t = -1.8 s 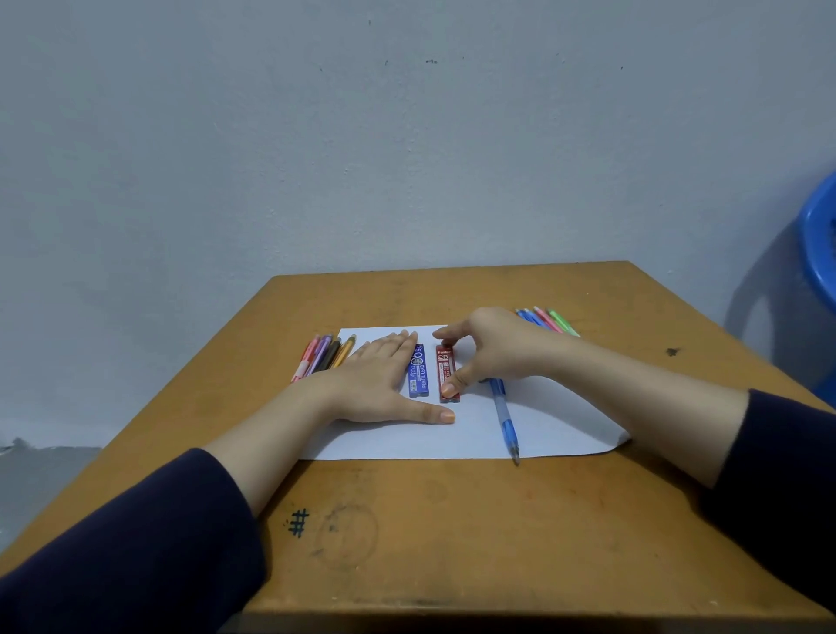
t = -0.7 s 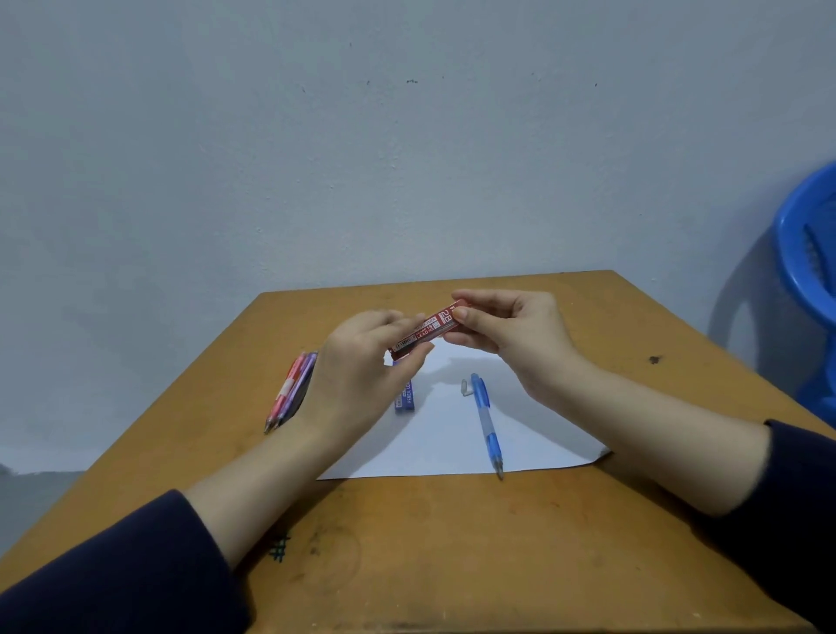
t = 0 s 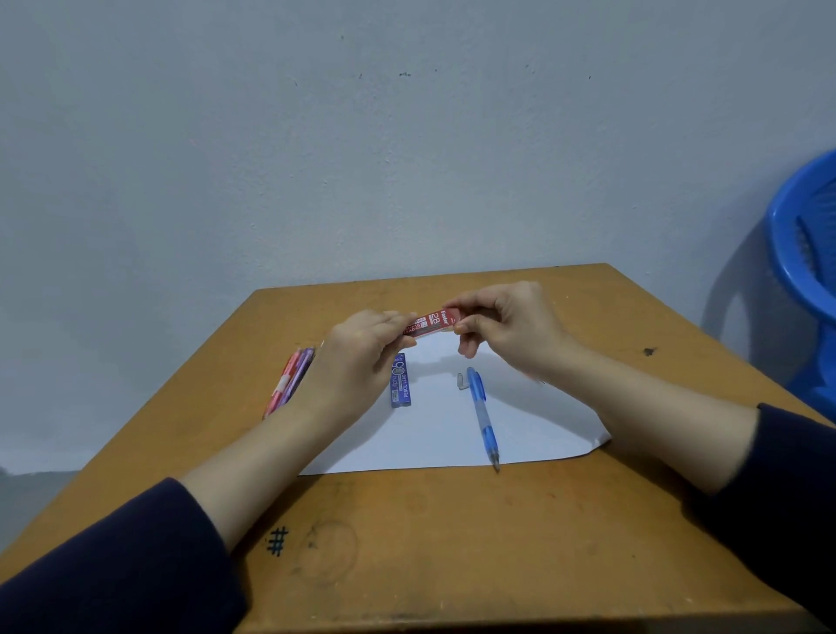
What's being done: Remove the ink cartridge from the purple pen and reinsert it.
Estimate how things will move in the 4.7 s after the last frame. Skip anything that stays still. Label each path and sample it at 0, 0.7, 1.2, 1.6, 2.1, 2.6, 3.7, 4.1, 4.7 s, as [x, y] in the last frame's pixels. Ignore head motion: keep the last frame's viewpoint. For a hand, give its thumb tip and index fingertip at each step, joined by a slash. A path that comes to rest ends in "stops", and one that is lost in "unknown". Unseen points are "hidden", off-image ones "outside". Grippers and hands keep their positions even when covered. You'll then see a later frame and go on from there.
red pencil lead case: [430, 323] [431, 311] [452, 305] [446, 307] [447, 313] stops
left hand: [407, 336]/[410, 319] [409, 325]/[413, 303] [421, 319]/[435, 296] [375, 300]/[423, 312] [375, 306]/[425, 324] [369, 304]/[418, 323] [369, 302]/[424, 321] [415, 328]/[429, 344] [426, 343]/[430, 350]
right hand: [465, 319]/[444, 307] [452, 309]/[444, 290] [450, 297]/[450, 259] [466, 312]/[436, 270] [457, 311]/[444, 281] [457, 307]/[445, 290] [463, 310]/[444, 304] stops

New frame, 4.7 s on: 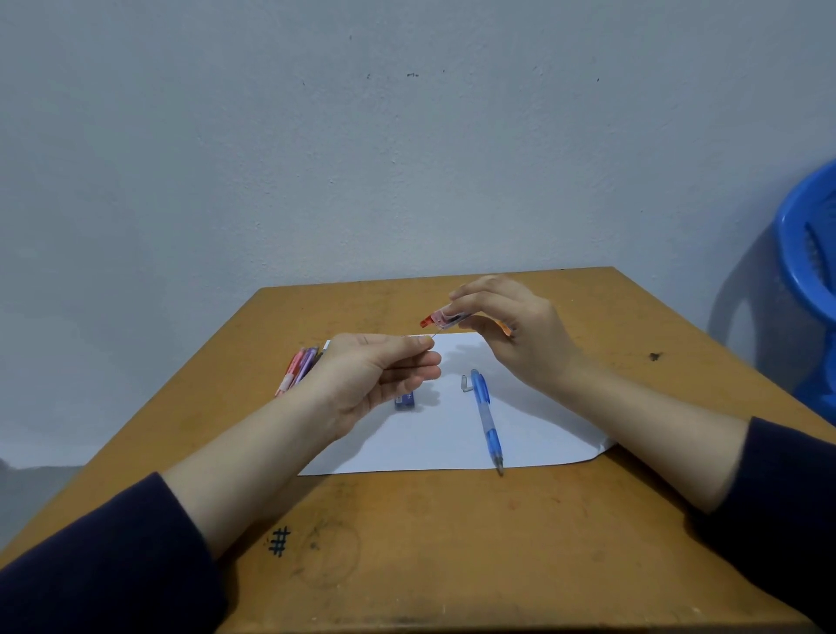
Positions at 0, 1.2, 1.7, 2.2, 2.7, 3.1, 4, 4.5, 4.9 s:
red pencil lead case: [449, 318] [473, 292] [480, 299] [438, 340] [426, 370] [421, 388] stops
blue mechanical pencil: [486, 418] [486, 418] [486, 418] [486, 418] [486, 418] [486, 418] [486, 418] [501, 411] [486, 372]
thin pencil lead: hidden [411, 312] [402, 309] [395, 303] stops
left hand: [431, 344]/[435, 352] [395, 328]/[405, 322] [388, 324]/[398, 316] [380, 318]/[389, 311] stops
right hand: [467, 315]/[448, 307] [475, 309]/[464, 258] [481, 297]/[478, 260] [441, 331]/[436, 297] [417, 353]/[414, 334] [411, 368]/[411, 357] [461, 392]/[465, 340] [488, 399]/[492, 368] [471, 361]/[460, 340]

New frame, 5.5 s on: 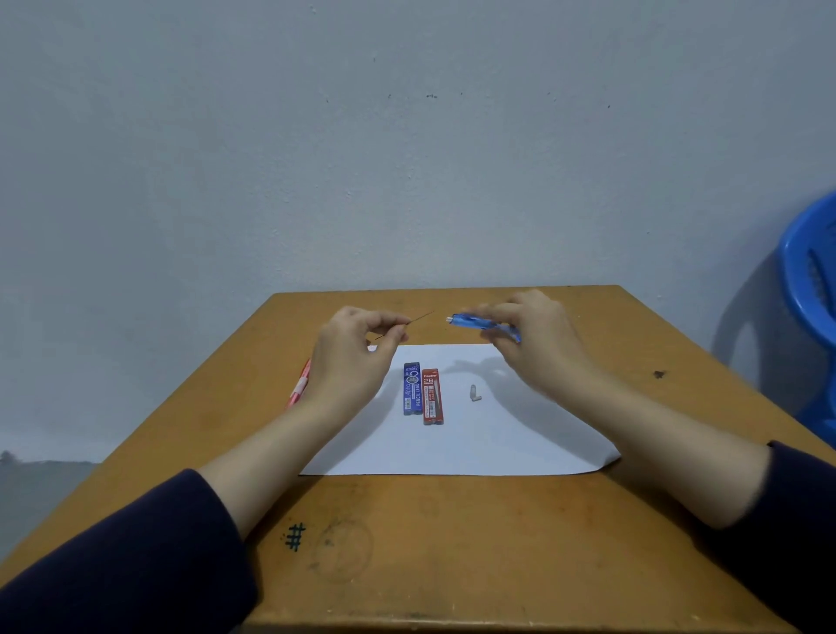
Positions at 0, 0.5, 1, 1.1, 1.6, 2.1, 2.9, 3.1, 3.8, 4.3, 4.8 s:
blue mechanical pencil: [499, 329] [499, 325] [497, 325] [495, 325] [494, 327] [488, 332] [467, 348] [464, 347] [432, 347] [422, 328] [420, 331]
thin pencil lead: [417, 319] [429, 328] [433, 330] [432, 331] [431, 333] [430, 334] hidden hidden hidden hidden hidden
left hand: [401, 323]/[414, 319] [408, 331]/[419, 322] [412, 335]/[422, 326] [413, 334]/[424, 325] [414, 337]/[424, 326] [418, 335]/[425, 319] [424, 324]/[408, 280] [428, 325]/[421, 293] [418, 310]/[420, 279] [415, 314]/[431, 281] [420, 323]/[431, 294]
right hand: [485, 326]/[460, 304] [492, 328]/[469, 306] [491, 331]/[467, 309] [491, 333]/[465, 311] [489, 335]/[465, 311] [479, 336]/[457, 314] [454, 345]/[437, 315] [450, 347]/[436, 315] [441, 384]/[429, 338] [484, 394]/[474, 379] [476, 399]/[478, 394]

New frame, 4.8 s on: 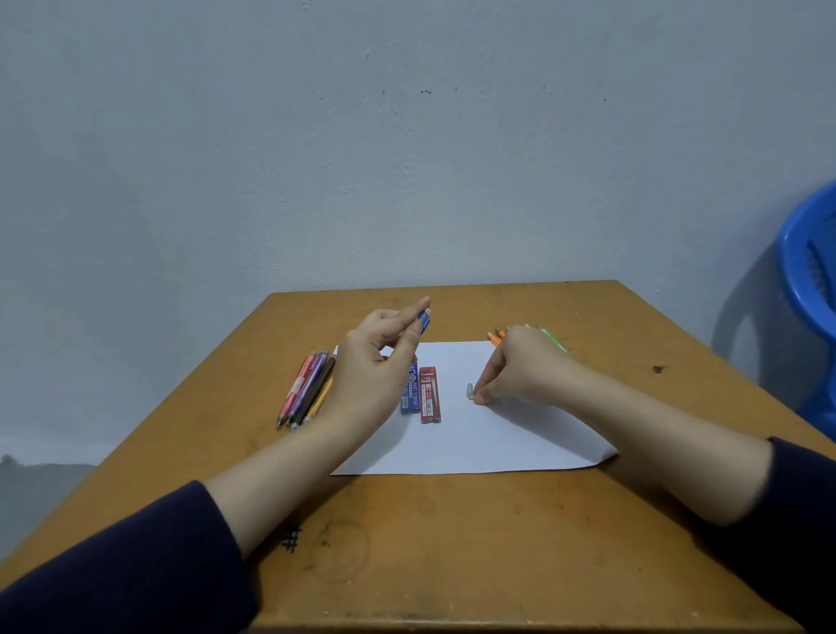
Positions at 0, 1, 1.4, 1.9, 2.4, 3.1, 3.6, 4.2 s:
blue mechanical pencil: [415, 329] [409, 363] [410, 365] [410, 365] [407, 363] stops
small white pencil eraser: [475, 396] [460, 342] [458, 345] [457, 346] [454, 346] [442, 344] [444, 345] hidden
clear pencil cap: [469, 390] [469, 390] [469, 390] [469, 390] [469, 390] [464, 379] [460, 372] [455, 345]
left hand: [415, 321]/[426, 292] [439, 348]/[450, 334] [440, 352]/[451, 335] [439, 356]/[448, 339] [436, 355]/[443, 339] [424, 351]/[434, 333] [426, 355]/[433, 337] [432, 356]/[440, 338]
right hand: [473, 397]/[475, 392] [464, 336]/[458, 339] [467, 336]/[459, 339] [472, 341]/[467, 343] [458, 337]/[463, 338] [456, 391]/[445, 368] [459, 372]/[451, 367] [457, 344]/[453, 336]

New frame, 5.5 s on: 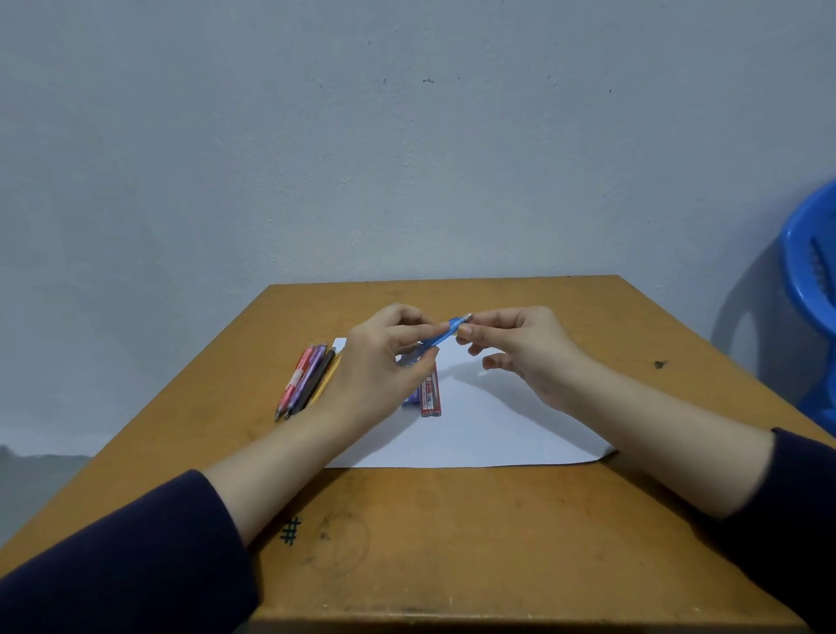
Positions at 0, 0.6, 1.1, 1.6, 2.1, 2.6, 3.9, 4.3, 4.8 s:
blue mechanical pencil: [422, 348] [447, 338] [495, 331] [515, 350] [516, 352] [517, 351] [487, 326] [516, 336] [501, 352]
clear pencil cap: [466, 318] [479, 293] [522, 271] [554, 292] [557, 294] hidden [499, 275] [493, 286] hidden
left hand: [429, 346]/[445, 317] [442, 349]/[449, 323] [456, 342]/[471, 368] [459, 339]/[508, 419] [464, 340]/[510, 427] [465, 337]/[511, 428] [452, 349]/[467, 363] [448, 374]/[449, 343] [449, 388]/[437, 346]
right hand: [457, 333]/[456, 329] [476, 296]/[469, 296] [516, 269]/[500, 267] [541, 285]/[555, 318] [542, 292]/[558, 320] [541, 299]/[559, 322] [477, 305]/[465, 306] [495, 315]/[501, 294] [504, 342]/[494, 334]

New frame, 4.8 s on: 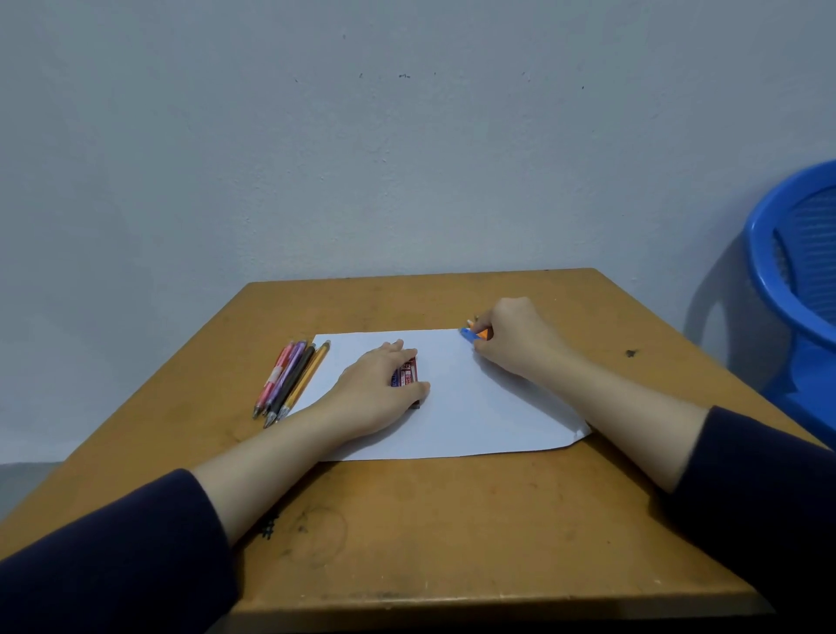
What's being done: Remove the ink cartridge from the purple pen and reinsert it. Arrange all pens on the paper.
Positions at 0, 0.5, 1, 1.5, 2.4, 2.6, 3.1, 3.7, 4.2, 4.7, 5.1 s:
yellow mechanical pencil: [304, 378] [304, 378] [299, 388] [294, 396] [369, 330] [380, 335] [404, 335] [399, 325] [394, 321] stops
small yellow pencil's end cap: [328, 342] [328, 342] hidden hidden [395, 313] [408, 318] [434, 315] [458, 302] [471, 297] [436, 351] hidden
left hand: [427, 380]/[416, 340] [428, 379]/[416, 340] [349, 335]/[355, 318] [322, 352]/[327, 340] [378, 334]/[387, 307] [390, 339]/[399, 302] [403, 336]/[411, 310] [396, 336]/[399, 315] [385, 332]/[387, 313] stops
right hand: [482, 335]/[472, 328] [479, 329]/[475, 325] [424, 364]/[415, 328] [424, 375]/[418, 342] [420, 347]/[415, 312] [425, 329]/[415, 298] [439, 314]/[432, 310] [461, 300]/[452, 302] [474, 291]/[467, 297] [443, 344]/[429, 341] [439, 363]/[427, 348]

